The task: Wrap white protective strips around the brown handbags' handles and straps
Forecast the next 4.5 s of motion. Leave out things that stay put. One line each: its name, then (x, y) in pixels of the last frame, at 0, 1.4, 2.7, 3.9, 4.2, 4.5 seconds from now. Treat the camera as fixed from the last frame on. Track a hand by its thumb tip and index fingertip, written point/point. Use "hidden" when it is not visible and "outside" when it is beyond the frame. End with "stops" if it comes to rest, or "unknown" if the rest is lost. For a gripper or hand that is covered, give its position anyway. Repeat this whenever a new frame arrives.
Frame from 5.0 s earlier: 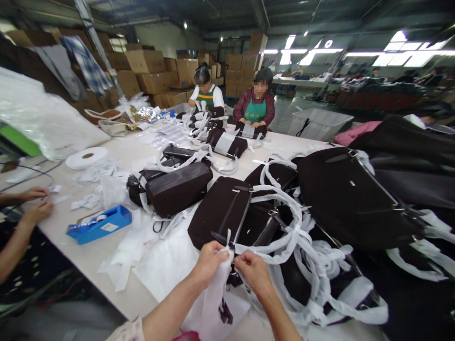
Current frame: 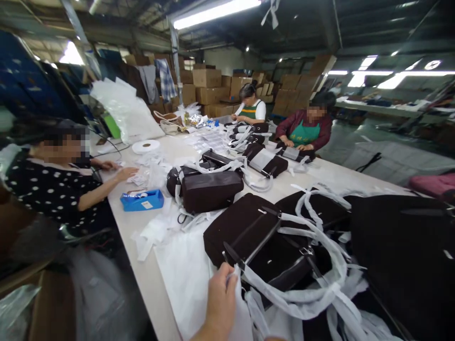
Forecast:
white protective wrapping strip: (239, 303) (237, 301) (226, 302) (229, 290) (224, 296) (213, 295)
dark braided handbag tassel: hidden hidden (235, 301) (241, 292) (233, 308) (224, 299)
left hand: (233, 275)/(236, 281) (233, 276)/(238, 279) (235, 257)/(231, 262) (235, 260)/(235, 263) (237, 263)/(233, 267) (238, 262)/(230, 266)
right hand: (247, 335)/(245, 337) (233, 248)/(231, 254) (249, 269)/(243, 275) (243, 258)/(246, 274) (239, 265)/(239, 278) (240, 264)/(234, 272)

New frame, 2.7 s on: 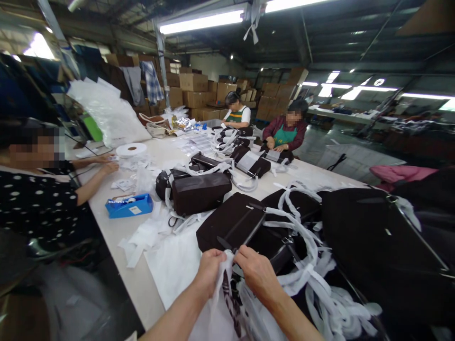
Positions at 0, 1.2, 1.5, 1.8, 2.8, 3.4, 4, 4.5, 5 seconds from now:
white protective wrapping strip: (220, 294) (223, 282) (219, 289) (209, 289) (215, 298) (217, 306) (215, 297) (213, 304) (217, 301)
dark braided handbag tassel: (229, 292) (234, 283) (228, 298) (219, 292) (231, 323) outside (194, 334) (201, 335) (197, 338)
left hand: (227, 251)/(225, 257) (228, 254)/(228, 257) (230, 257)/(226, 261) (231, 256)/(224, 261) (222, 275)/(226, 289) (227, 297)/(226, 296) (221, 299)/(225, 295) (222, 299)/(225, 294) (219, 305)/(222, 295)
right hand: (241, 262)/(235, 268) (235, 252)/(238, 267) (231, 259)/(232, 271) (232, 258)/(227, 267) (228, 284)/(223, 297) (208, 315)/(207, 305) (201, 335)/(196, 335) (222, 307)/(224, 321) (208, 330)/(208, 327)

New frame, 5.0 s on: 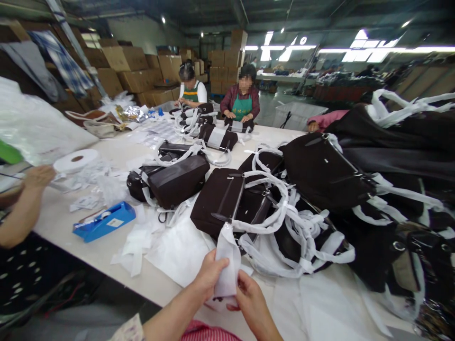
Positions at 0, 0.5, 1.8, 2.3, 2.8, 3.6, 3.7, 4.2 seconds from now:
white protective wrapping strip: (227, 262) (226, 264) (226, 253) (223, 258) (222, 252) (222, 252) (224, 255) (225, 256)
left hand: (230, 264)/(229, 256) (229, 267)/(230, 253) (231, 255)/(228, 240) (230, 249)/(231, 250) (227, 250)/(228, 246) (225, 251)/(227, 255) (225, 253)/(228, 256) (228, 251)/(232, 251)
right hand: (227, 285)/(227, 283) (234, 267)/(234, 275) (228, 241)/(222, 243) (228, 238)/(222, 244) (226, 239)/(225, 248) (223, 222)/(221, 227) (221, 226)/(218, 228) (231, 236)/(227, 244)

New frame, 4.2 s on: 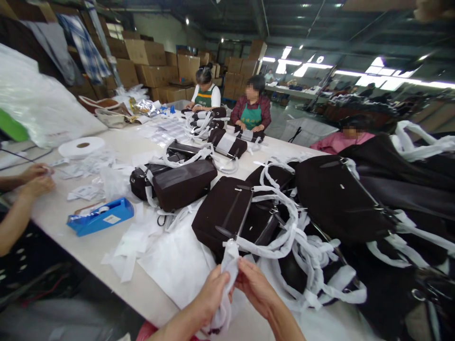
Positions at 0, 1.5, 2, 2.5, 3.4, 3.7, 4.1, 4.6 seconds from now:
white protective wrapping strip: (228, 278) hidden (235, 279) (227, 279) (218, 283) (217, 288) (221, 285) (227, 293)
dark braided handbag tassel: hidden hidden (227, 316) (216, 324) hidden hidden hidden hidden

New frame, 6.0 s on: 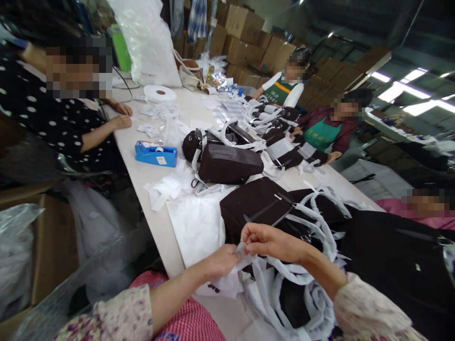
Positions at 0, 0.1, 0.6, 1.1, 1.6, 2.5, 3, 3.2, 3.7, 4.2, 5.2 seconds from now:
white protective wrapping strip: (235, 264) (240, 261) (242, 265) (237, 266) (237, 268) (237, 271) (241, 266) (243, 264) (237, 257) (237, 256) (243, 258)
left hand: (247, 255)/(246, 263) (249, 257)/(247, 265) (251, 259)/(248, 265) (251, 256)/(244, 264) (247, 264)/(245, 264) (246, 261)/(247, 266) unknown
right hand: (246, 249)/(245, 245) (255, 238)/(252, 236) (264, 268)/(264, 261) (249, 245)/(247, 246) (245, 243)/(242, 244) (229, 241)/(230, 241) (253, 212)/(254, 215) (275, 247)/(269, 255) (266, 253)/(250, 246) (268, 258)/(255, 253) (268, 263)/(261, 272)

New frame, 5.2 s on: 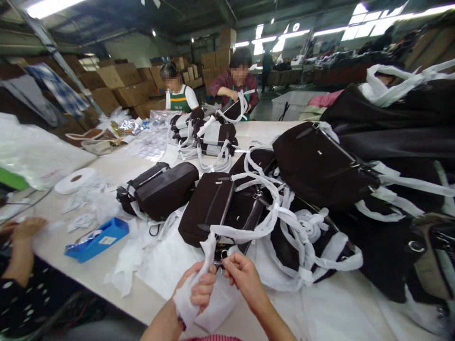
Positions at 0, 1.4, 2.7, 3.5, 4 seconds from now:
white protective wrapping strip: (197, 278) (206, 278) (208, 283) (211, 288) (210, 289)
left hand: (207, 264)/(211, 270) (214, 268)/(210, 273) (216, 273)/(211, 281) (214, 281)/(215, 275) (212, 288)/(215, 274)
right hand: (222, 259)/(226, 270) (218, 277)/(220, 282) (214, 274)/(207, 280) (221, 278)/(212, 255) (215, 292)/(215, 287)

